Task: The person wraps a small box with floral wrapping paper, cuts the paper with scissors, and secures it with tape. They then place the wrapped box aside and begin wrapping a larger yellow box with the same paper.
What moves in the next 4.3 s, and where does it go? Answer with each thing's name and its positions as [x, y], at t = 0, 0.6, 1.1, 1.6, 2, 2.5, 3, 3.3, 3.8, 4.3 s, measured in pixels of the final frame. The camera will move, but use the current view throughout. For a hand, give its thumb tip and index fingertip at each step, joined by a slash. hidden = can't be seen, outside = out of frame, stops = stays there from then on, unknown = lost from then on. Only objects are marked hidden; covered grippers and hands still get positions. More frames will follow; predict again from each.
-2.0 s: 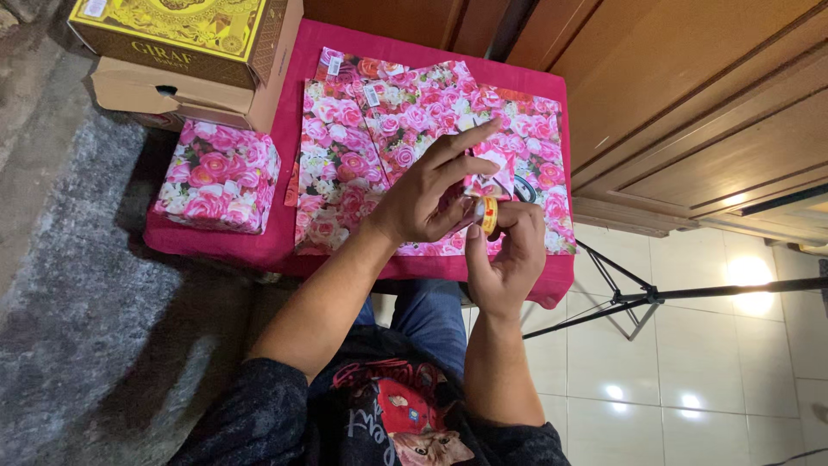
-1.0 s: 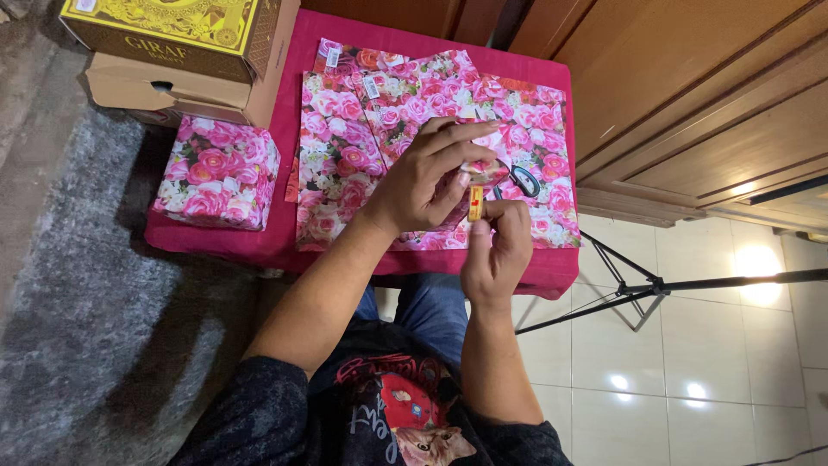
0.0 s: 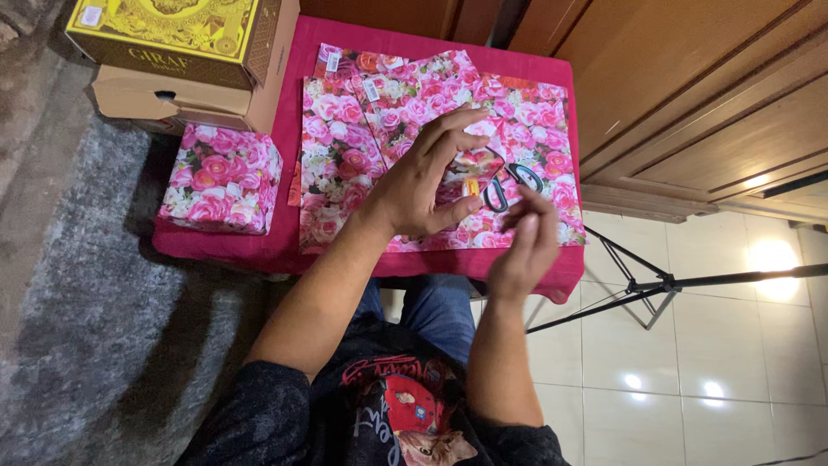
black-handled scissors: [507, 175] [507, 175] [507, 175] [507, 175] [507, 180] [501, 184] [546, 140] [594, 210] [564, 215] [556, 206]
left hand: [482, 205]/[483, 144] [474, 203]/[483, 142] [472, 198]/[480, 141] [476, 205]/[482, 143] [473, 203]/[483, 141] [471, 205]/[481, 145] [472, 205]/[483, 145] [478, 208]/[484, 148] [475, 215]/[487, 151] [476, 222]/[490, 159]
right hand: [530, 214]/[520, 194] [519, 178]/[524, 179] [464, 209]/[472, 199] [477, 226]/[486, 205] [508, 185]/[522, 177] [494, 201]/[526, 189] [545, 175]/[563, 167] [606, 241]/[601, 216] [584, 242]/[578, 225] [566, 224]/[566, 212]

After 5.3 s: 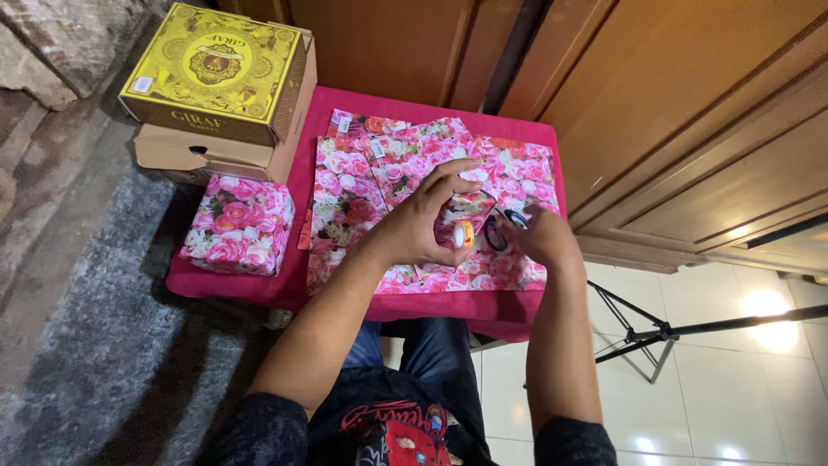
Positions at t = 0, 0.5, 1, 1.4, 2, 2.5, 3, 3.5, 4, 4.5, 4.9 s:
long floral-wrapped box: [468, 203] [471, 202] [467, 204] [464, 207] [439, 217] [429, 164] [433, 174] [434, 184] [433, 187] [395, 191] [244, 177]
small tape roll: [463, 234] [465, 237] [462, 237] [480, 236] [478, 227] [470, 216] stops
black-handled scissors: [502, 217] [481, 217] [444, 217] stops
left hand: [468, 253]/[476, 192] [467, 252]/[477, 189] [465, 254]/[475, 193] [469, 273]/[470, 194] [438, 201]/[443, 178] [350, 151]/[351, 140] [345, 140]/[356, 151] [357, 151]/[383, 129] [363, 170]/[360, 104] [343, 187]/[336, 141] [125, 175]/[137, 160]
right hand: [497, 223]/[527, 210] [457, 216]/[476, 142] [487, 222]/[490, 229] [489, 239]/[488, 246] [477, 227]/[485, 216] [499, 202]/[539, 157] [536, 197]/[510, 172] [529, 174]/[521, 134] [521, 183]/[526, 124] [459, 165]/[438, 164] [298, 195]/[304, 159]

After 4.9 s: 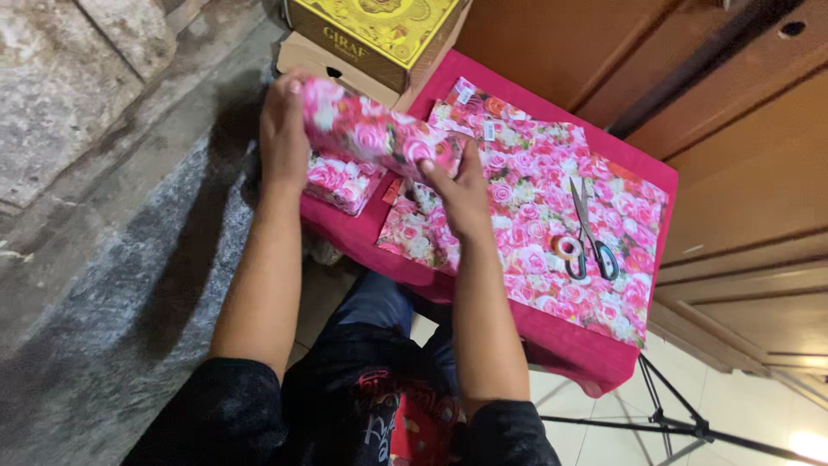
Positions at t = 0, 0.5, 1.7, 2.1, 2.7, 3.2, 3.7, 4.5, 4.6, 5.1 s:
long floral-wrapped box: [378, 129] [333, 118] [269, 133] [241, 131] [244, 126] [263, 138] stops
square floral-wrapped box: [342, 179] [321, 173] [293, 163] [289, 157] [312, 146] stops
black-handled scissors: [587, 236] [587, 236] [587, 236] [587, 236] [587, 236] [587, 236] [593, 220] [614, 229] [618, 234] [604, 228]
small pink floral paper sheet: [530, 201] [530, 201] [530, 201] [530, 201] [530, 201] [530, 201] [531, 193] [540, 193] [546, 190] [593, 114]
left hand: [291, 88]/[301, 78] [356, 200]/[262, 152] [306, 173]/[249, 144] [296, 180]/[225, 156] [232, 171]/[159, 154] [249, 201]/[154, 192] [522, 284]/[541, 222] [529, 264]/[535, 259] [529, 252]/[540, 239] [519, 87]/[517, 86]
right hand: [424, 165]/[441, 135] [363, 155]/[391, 129] [329, 141]/[358, 105] [265, 159]/[276, 99] [278, 147]/[289, 93] [472, 158]/[499, 127] [561, 248]/[578, 231] [594, 243]/[624, 244] [601, 245]/[630, 245] [585, 236]/[609, 243]

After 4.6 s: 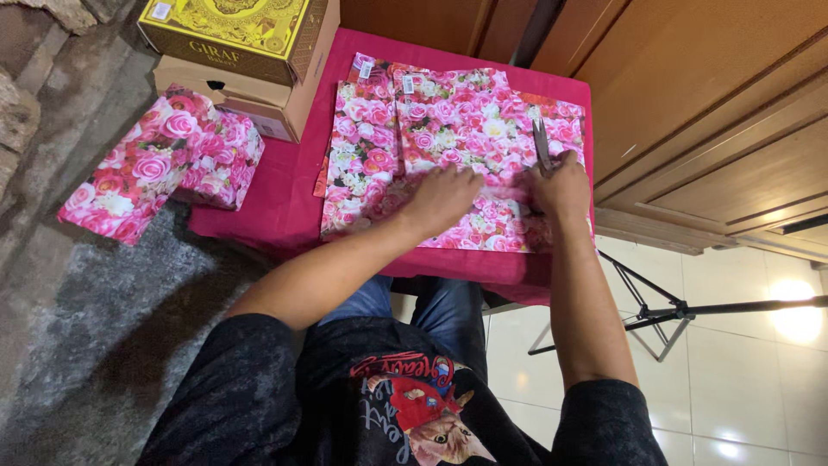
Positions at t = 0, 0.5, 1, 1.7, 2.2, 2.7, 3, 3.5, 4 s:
black-handled scissors: [542, 151] [526, 150] [529, 160] [537, 180] stops
small pink floral paper sheet: [459, 132] [461, 40] [445, 89] [476, 70] [463, 80] [389, 44] [342, 41] [237, 50] [287, 34]
yellow Giraf box: [233, 22] [233, 22] [233, 22] [248, 15] outside outside outside [351, 10] [455, 61]
left hand: [467, 198]/[473, 181] [384, 35]/[384, 35] [357, 43]/[365, 46] [328, 90]/[273, 1] [308, 46]/outside outside [289, 28]/outside [328, 80]/[337, 16] [334, 62]/[302, 42]
right hand: [536, 167]/[563, 158] [518, 164]/[543, 162] [522, 140]/[549, 103] [521, 119]/[521, 136] [508, 123]/[507, 142] [437, 98]/[429, 93] [363, 68]/[357, 77] [458, 29]/[426, 39] [532, 79]/[510, 70]

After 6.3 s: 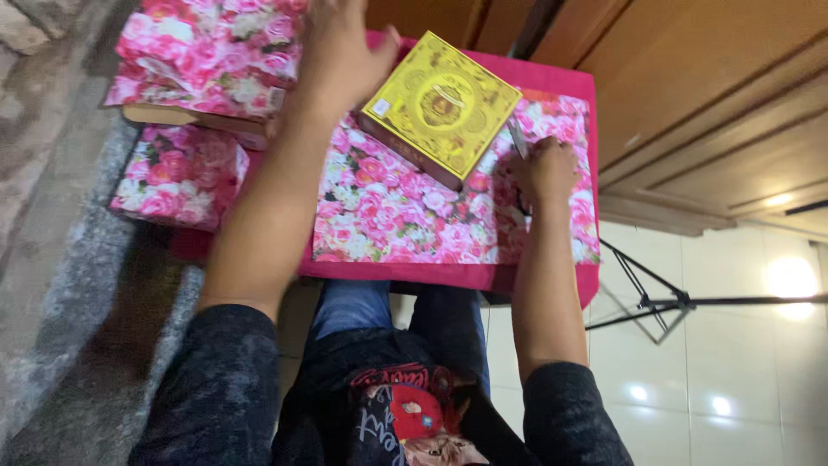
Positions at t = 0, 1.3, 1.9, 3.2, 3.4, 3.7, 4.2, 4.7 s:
black-handled scissors: [520, 150] [613, 135] hidden [553, 221] [552, 222] [527, 206] hidden hidden
large pink floral paper sheet: [446, 201] [481, 173] [692, 119] [460, 113] [469, 113] [445, 132] [433, 119] [383, 142]
yellow Giraf box: [440, 107] [418, 50] [405, 69] [471, 96] stops
left hand: [406, 54]/[374, 7] [381, 50]/[383, 57] [361, 73]/[358, 71] [332, 36]/[339, 33] [319, 30]/[339, 14] [323, 24]/outside [295, 14]/outside [282, 72]/[310, 54]
right hand: [518, 159]/[541, 147] [603, 148]/[612, 151] [776, 159]/[800, 158] [563, 161]/[558, 161] [563, 151]/[548, 137] [504, 139]/[505, 122] [504, 130]/[502, 121] [474, 135]/[475, 127]

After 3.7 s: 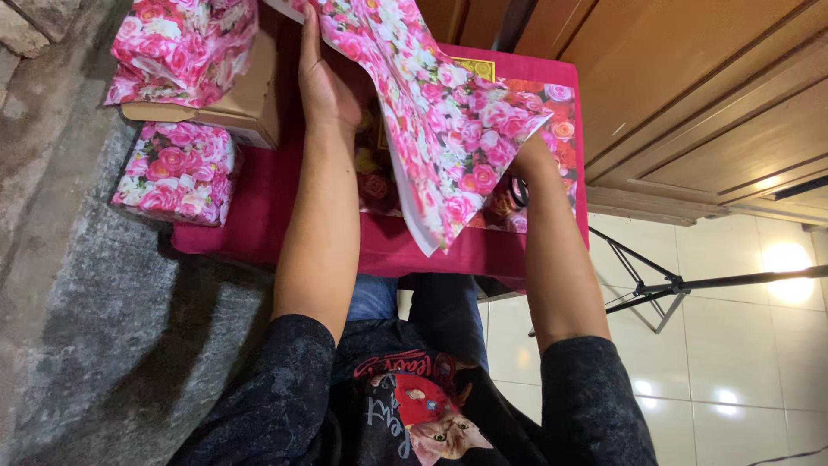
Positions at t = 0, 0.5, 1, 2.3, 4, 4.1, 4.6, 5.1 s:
small tape roll: hidden hidden hidden [518, 180] hidden hidden hidden [341, 190]
black-handled scissors: [516, 192] hidden hidden [496, 203] [385, 204] [386, 202] hidden hidden
large pink floral paper sheet: [433, 116] [421, 105] [370, 129] [423, 167] hidden [538, 119] [433, 132] [450, 142]
yellow Giraf box: [466, 75] [466, 75] [466, 75] [478, 74] [436, 117] stops
left hand: [308, 15]/outside [279, 5]/outside [268, 64]/[296, 45] [473, 110]/[467, 84] unknown
right hand: [491, 128]/[492, 112] [492, 119]/[489, 111] [462, 125]/[463, 117] [519, 120]/[492, 118] [302, 158]/[295, 158] [299, 159]/[292, 158] [435, 144]/[431, 134] [570, 138]/[574, 129]

